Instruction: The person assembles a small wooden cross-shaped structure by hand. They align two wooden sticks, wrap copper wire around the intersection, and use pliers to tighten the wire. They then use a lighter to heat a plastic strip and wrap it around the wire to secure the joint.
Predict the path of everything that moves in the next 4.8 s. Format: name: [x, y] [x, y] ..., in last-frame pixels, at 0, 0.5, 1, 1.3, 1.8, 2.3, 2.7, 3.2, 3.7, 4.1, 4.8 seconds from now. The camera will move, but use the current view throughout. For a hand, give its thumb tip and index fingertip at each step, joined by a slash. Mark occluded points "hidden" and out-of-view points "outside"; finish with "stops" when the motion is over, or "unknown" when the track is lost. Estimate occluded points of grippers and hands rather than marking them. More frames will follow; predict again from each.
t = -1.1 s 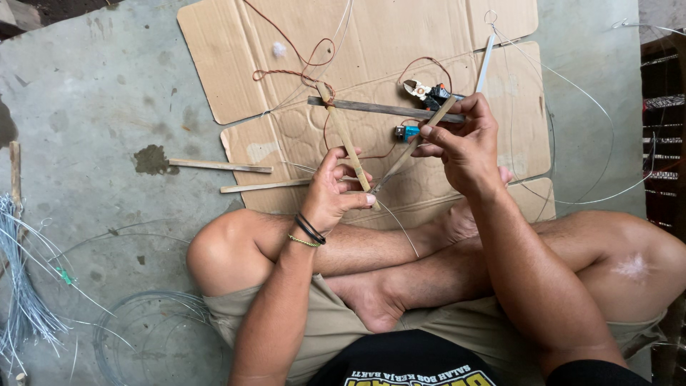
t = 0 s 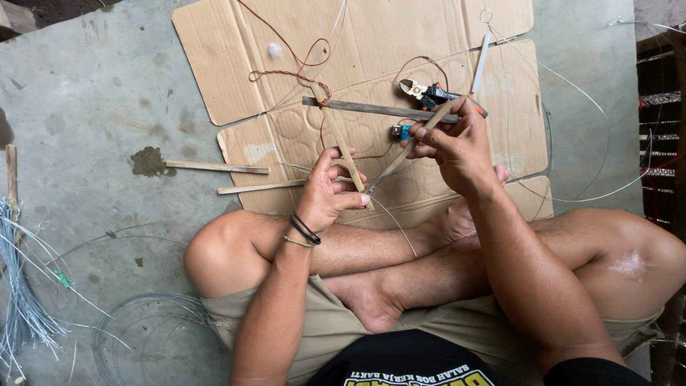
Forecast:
left hand: [368, 200]/[355, 152] [365, 197]/[353, 155] [366, 196]/[355, 151] [363, 186]/[354, 147] [363, 186]/[352, 143] [367, 201]/[349, 143] [367, 201]/[348, 142] [367, 201]/[349, 147] [372, 203]/[363, 168] [373, 204]/[363, 174] [373, 206]/[362, 177]

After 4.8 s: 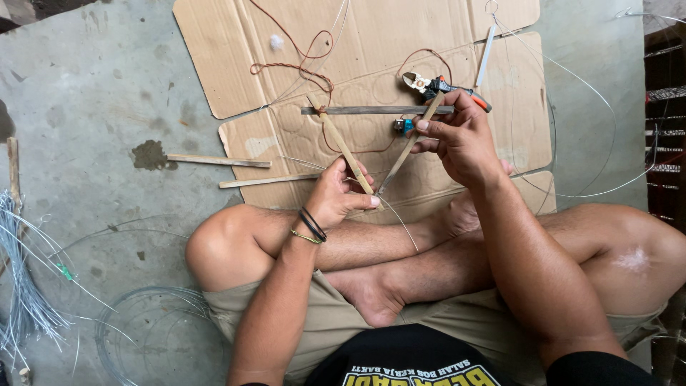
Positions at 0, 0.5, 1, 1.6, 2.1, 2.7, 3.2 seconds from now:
dark wooden stick: [376, 110] [376, 112] [375, 113] [373, 113] [372, 112] [372, 113] [371, 127]
wooden stick with dark tip: [408, 147] [407, 149] [408, 149] [407, 150] [405, 150] [407, 150] [399, 160]
left hand: [376, 202]/[365, 172] [375, 202]/[364, 172] [376, 202]/[365, 173] [374, 203]/[363, 173] [374, 203]/[362, 173] [376, 203]/[362, 171] [378, 145]/[359, 123]
right hand: [423, 119]/[435, 105] [420, 121]/[432, 109] [421, 122]/[427, 110] [421, 127]/[421, 110] [418, 126]/[420, 108] [421, 123]/[423, 108] [411, 136]/[419, 125]

